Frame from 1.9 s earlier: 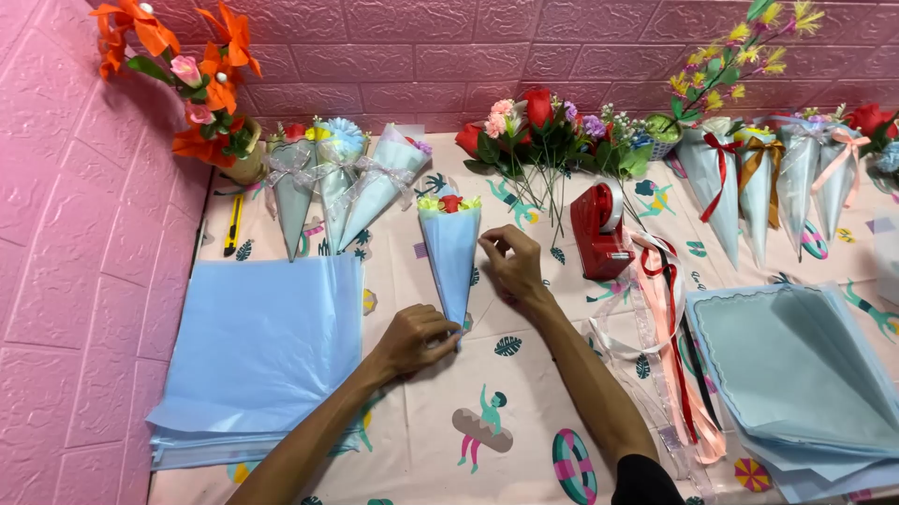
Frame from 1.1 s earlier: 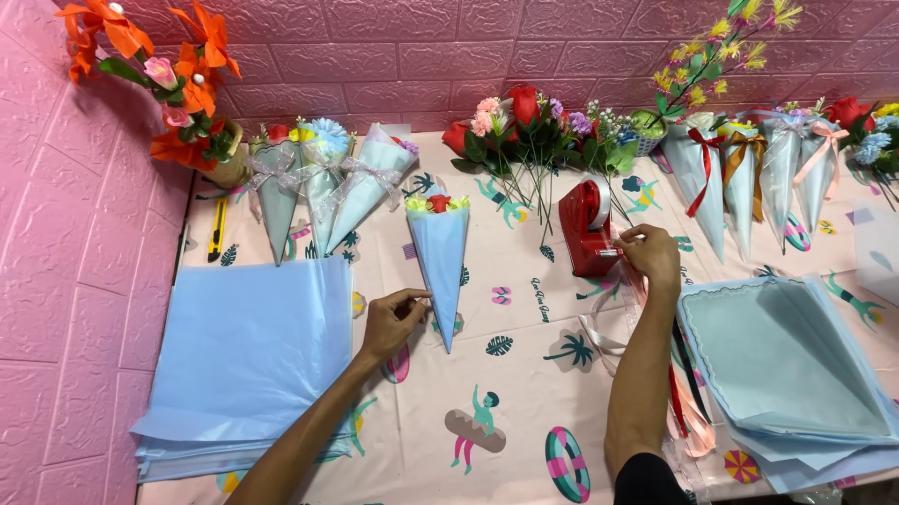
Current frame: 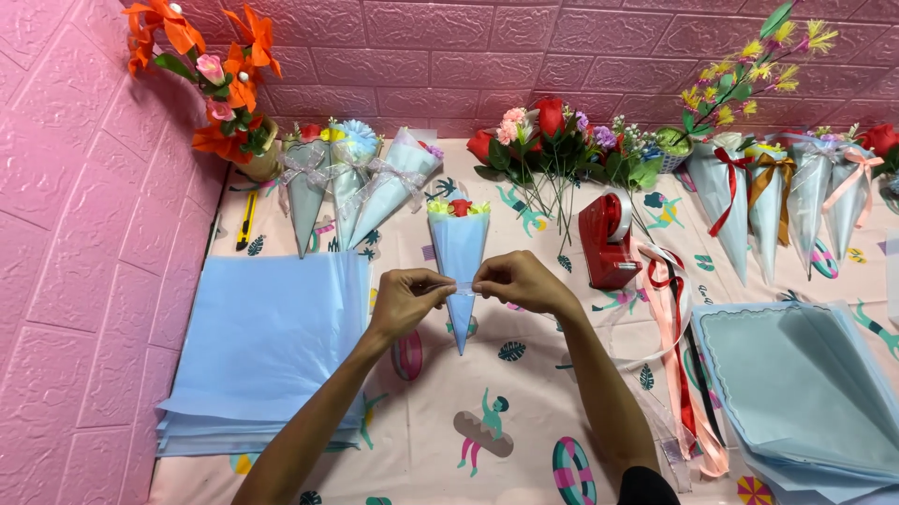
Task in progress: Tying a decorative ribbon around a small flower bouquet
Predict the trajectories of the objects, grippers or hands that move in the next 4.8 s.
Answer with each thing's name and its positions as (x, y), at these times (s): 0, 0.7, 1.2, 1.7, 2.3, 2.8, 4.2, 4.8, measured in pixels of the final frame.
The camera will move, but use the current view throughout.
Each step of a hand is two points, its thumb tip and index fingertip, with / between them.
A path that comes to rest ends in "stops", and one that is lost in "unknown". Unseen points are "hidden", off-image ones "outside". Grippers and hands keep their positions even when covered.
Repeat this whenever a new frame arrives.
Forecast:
blue paper cone bouquet with red rose and yellow flowers: (459, 260) (459, 260) (459, 260) (456, 262) (455, 275) stops
sheer pale organza ribbon: (464, 288) (465, 271) (462, 289) (460, 288) (456, 299) (461, 297) (443, 281) (459, 275)
left hand: (451, 289)/(456, 278) (330, 265)/(330, 261) (345, 289)/(338, 258) (430, 324)/(443, 295) (434, 315)/(439, 280) (423, 297)/(439, 280) (392, 290)/(406, 278) (408, 292)/(409, 298)
right hand: (478, 290)/(474, 292) (601, 270)/(596, 263) (585, 251)/(581, 242) (472, 223)/(470, 211) (478, 265)/(485, 267) (503, 298)/(502, 304) (483, 283)/(479, 283) (523, 271)/(525, 281)

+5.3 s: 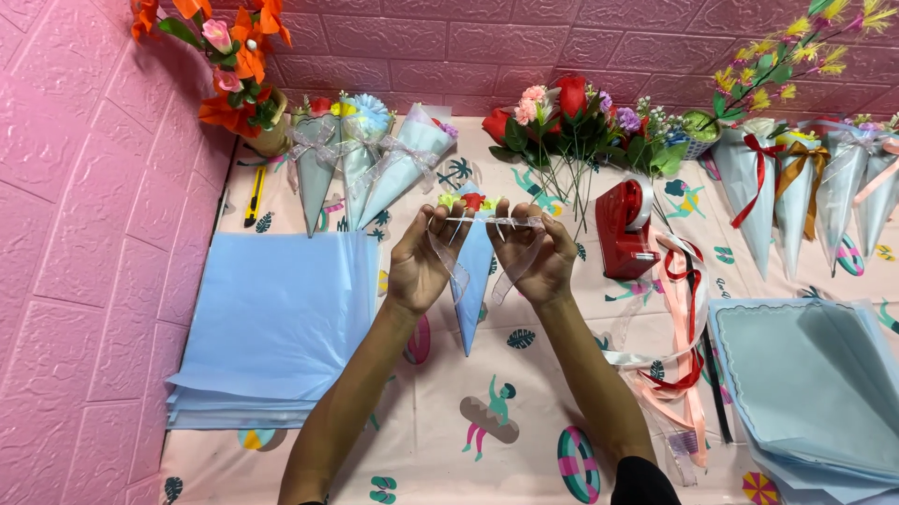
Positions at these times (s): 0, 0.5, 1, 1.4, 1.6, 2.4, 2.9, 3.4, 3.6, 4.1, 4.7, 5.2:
sheer pale organza ribbon: (480, 220) (474, 242) (470, 241) (468, 237) (468, 236) (468, 236) (471, 227) (471, 226) (470, 227) (473, 242) stops
left hand: (422, 213)/(428, 213) (459, 223)/(468, 220) (455, 224)/(462, 216) (456, 222)/(462, 211) (458, 221)/(463, 212) (461, 227)/(466, 214) (461, 226)/(467, 217) (463, 229)/(452, 221) (464, 231)/(446, 223) (471, 241)/(455, 232) (465, 230)/(469, 232) (462, 227)/(465, 230)
right hand: (544, 216)/(543, 231) (500, 213)/(492, 223) (487, 219)/(478, 219) (475, 222)/(470, 216) (476, 223)/(472, 214) (474, 230)/(471, 220) (484, 222)/(470, 218) (477, 230)/(479, 223) (475, 231)/(473, 227) (472, 247)/(469, 230) (473, 236)/(476, 232) (475, 234)/(472, 230)

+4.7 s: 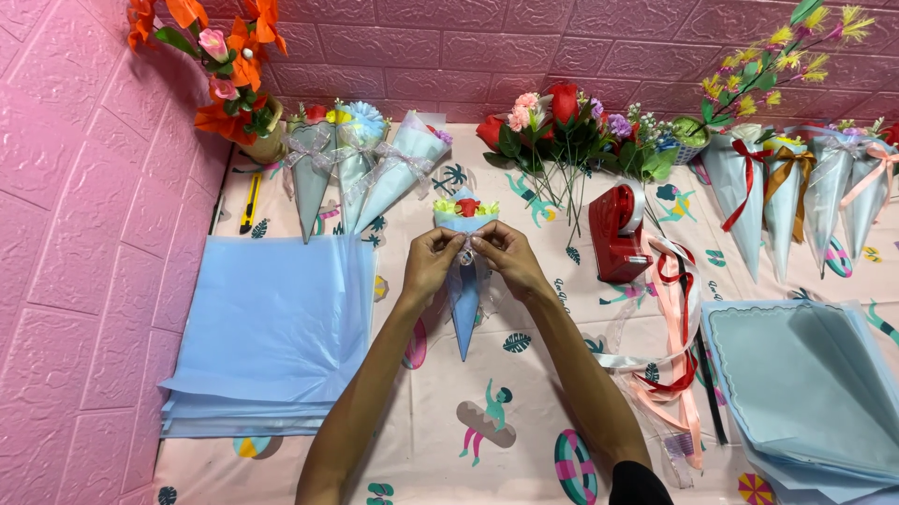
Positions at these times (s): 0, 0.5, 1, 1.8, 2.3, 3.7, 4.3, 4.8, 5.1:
left hand: (461, 236)/(465, 237) (458, 233)/(461, 235) (464, 238)/(468, 236) (474, 250)/(478, 242) (472, 253)/(472, 239) (466, 247)/(464, 237) (469, 249)/(465, 238) (467, 249)/(463, 239) (474, 258)/(470, 245)
right hand: (469, 241)/(472, 237) (471, 239)/(468, 235) (470, 260)/(463, 255) (478, 255)/(466, 244) (477, 245)/(474, 241) (469, 244)/(467, 248) (470, 246)/(468, 250) (466, 244)/(464, 234) (474, 235)/(473, 236)

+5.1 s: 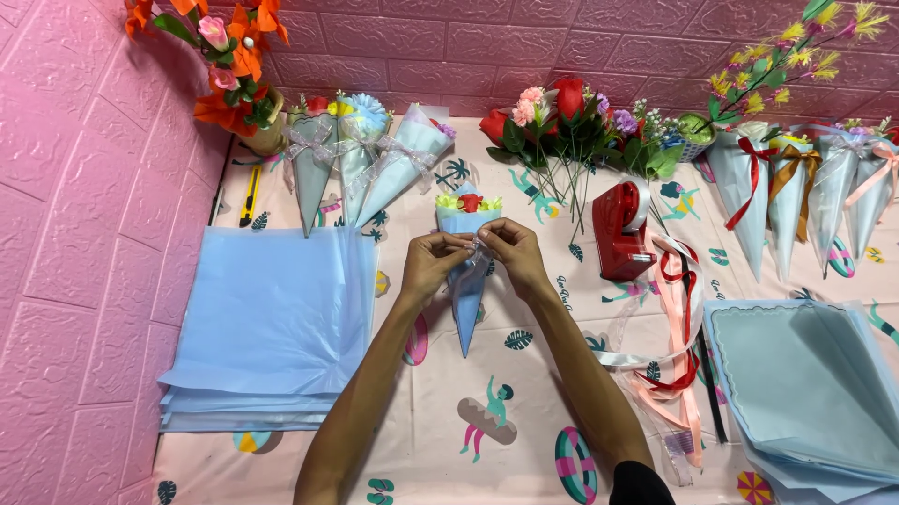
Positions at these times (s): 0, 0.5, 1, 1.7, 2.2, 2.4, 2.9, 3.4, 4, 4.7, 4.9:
left hand: (477, 254)/(473, 241) (473, 257)/(473, 246) (457, 235)/(455, 229) (457, 232)/(454, 227) (447, 224)/(452, 228) (474, 247)/(472, 230) (470, 246)/(466, 229) (472, 240)/(472, 240) (467, 228)/(466, 229) (475, 236)/(470, 232) (484, 248)/(477, 230)
right hand: (477, 231)/(476, 232) (481, 229)/(478, 230) (483, 242)/(480, 243) (488, 231)/(478, 224) (477, 249)/(474, 255) (475, 249)/(473, 258) (480, 249)/(482, 247) (478, 261)/(481, 249) (463, 267)/(466, 268) (486, 257)/(487, 238) (476, 267)/(476, 228)

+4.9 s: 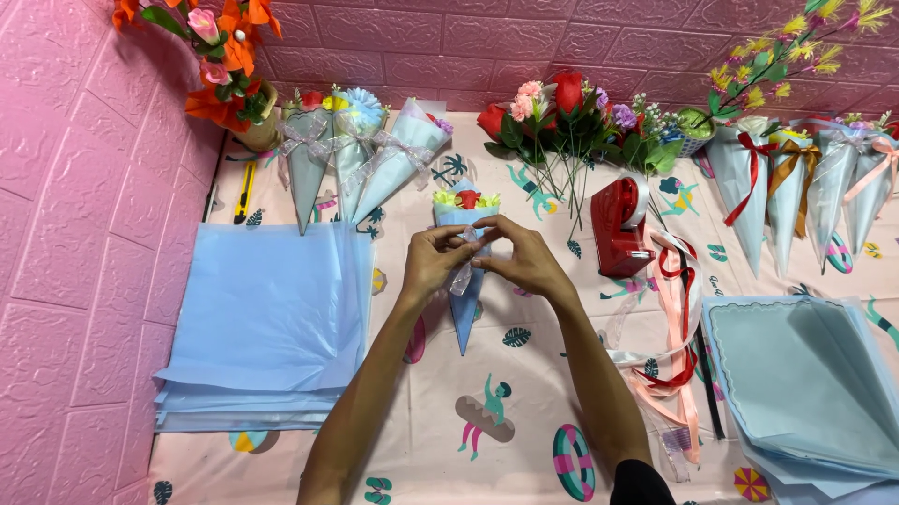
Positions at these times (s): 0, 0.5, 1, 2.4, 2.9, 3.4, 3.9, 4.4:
left hand: (482, 246)/(474, 228) (470, 270)/(468, 237) (464, 246)/(463, 233) (464, 244)/(462, 229) (466, 250)/(459, 228) (474, 261)/(448, 203) (461, 247)/(460, 228) (459, 241)/(459, 231)
right hand: (474, 265)/(474, 226) (485, 247)/(483, 241) (466, 260)/(476, 252) (473, 252)/(474, 227) (473, 260)/(475, 247) (471, 246)/(476, 231) (478, 245)/(475, 238) (484, 248)/(480, 243)

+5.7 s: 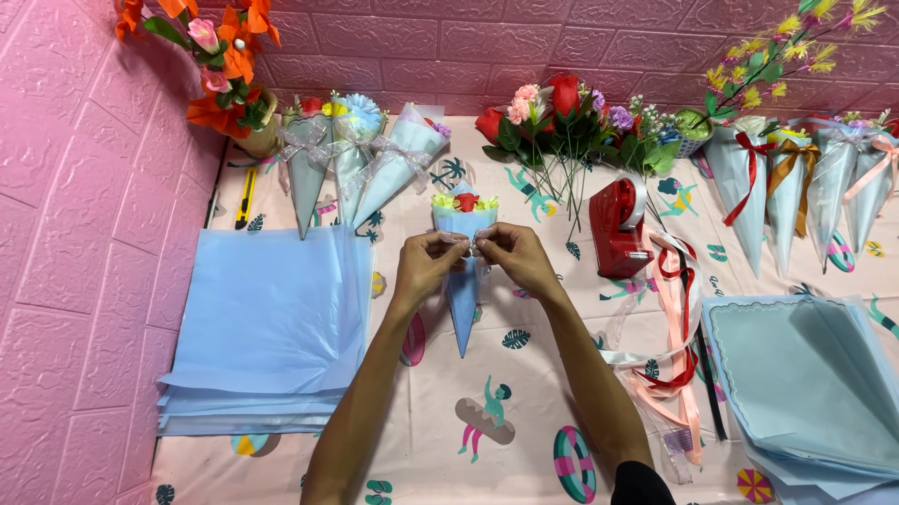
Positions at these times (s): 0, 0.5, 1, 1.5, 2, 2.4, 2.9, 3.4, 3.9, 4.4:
sheer pale organza ribbon: (472, 251) (471, 254) (464, 253) (466, 250) (468, 255) (467, 233) (459, 249) (468, 252) stops
left hand: (471, 243)/(469, 235) (471, 253)/(465, 243) (469, 254)/(460, 235) (475, 257)/(465, 230) (455, 248)/(458, 237) (467, 256)/(462, 228) (465, 252)/(469, 235) (456, 241)/(459, 236) (469, 247)/(464, 231) (478, 271)/(474, 251)
right hand: (476, 245)/(473, 240) (476, 246)/(469, 241) (474, 276)/(465, 257) (469, 253)/(469, 243) (476, 253)/(477, 254) (479, 228)/(483, 230) (480, 237)/(487, 215) (482, 277)/(478, 275) (474, 248)/(474, 251) (480, 230)/(477, 242)

